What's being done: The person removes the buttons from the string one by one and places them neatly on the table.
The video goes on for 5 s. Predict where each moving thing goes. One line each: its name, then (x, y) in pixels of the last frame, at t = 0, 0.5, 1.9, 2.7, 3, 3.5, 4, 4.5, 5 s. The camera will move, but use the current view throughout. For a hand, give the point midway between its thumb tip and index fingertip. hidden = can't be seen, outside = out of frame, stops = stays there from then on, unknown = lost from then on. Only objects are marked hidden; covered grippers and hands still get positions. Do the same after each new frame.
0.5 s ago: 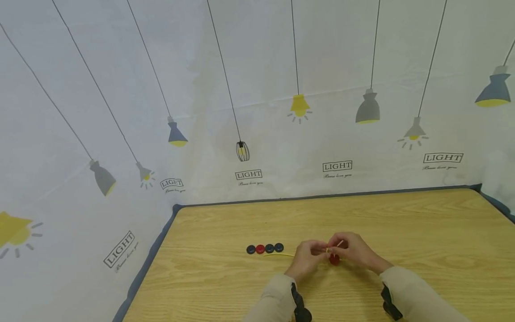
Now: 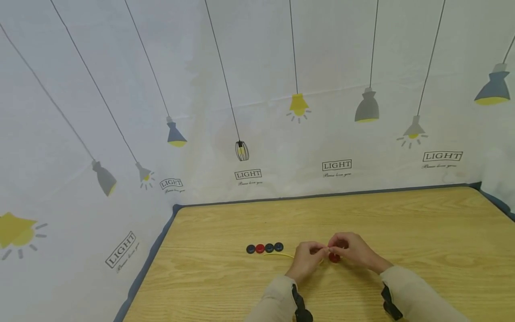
red button: (334, 258) (332, 257) (325, 254) (329, 253) (330, 251) (329, 247) (327, 242) (325, 239) (322, 242)
left hand: (326, 245) (325, 244) (321, 243) (319, 241) (318, 242) (317, 238) (315, 240) (317, 238) (321, 237)

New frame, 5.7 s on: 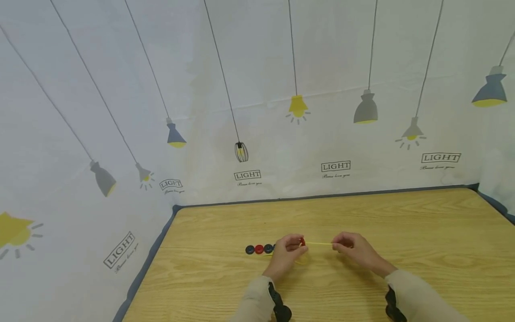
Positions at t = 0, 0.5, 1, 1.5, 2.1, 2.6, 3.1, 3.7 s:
red button: (302, 241) (280, 240) (266, 242) (256, 249) (244, 249) stops
yellow string: (308, 250) (297, 243) (298, 246) (302, 251) (313, 259) stops
left hand: (304, 237) (283, 236) (270, 238) (260, 244) (248, 245) stops
right hand: (329, 240) (339, 242) (346, 244) (353, 246) (357, 247) stops

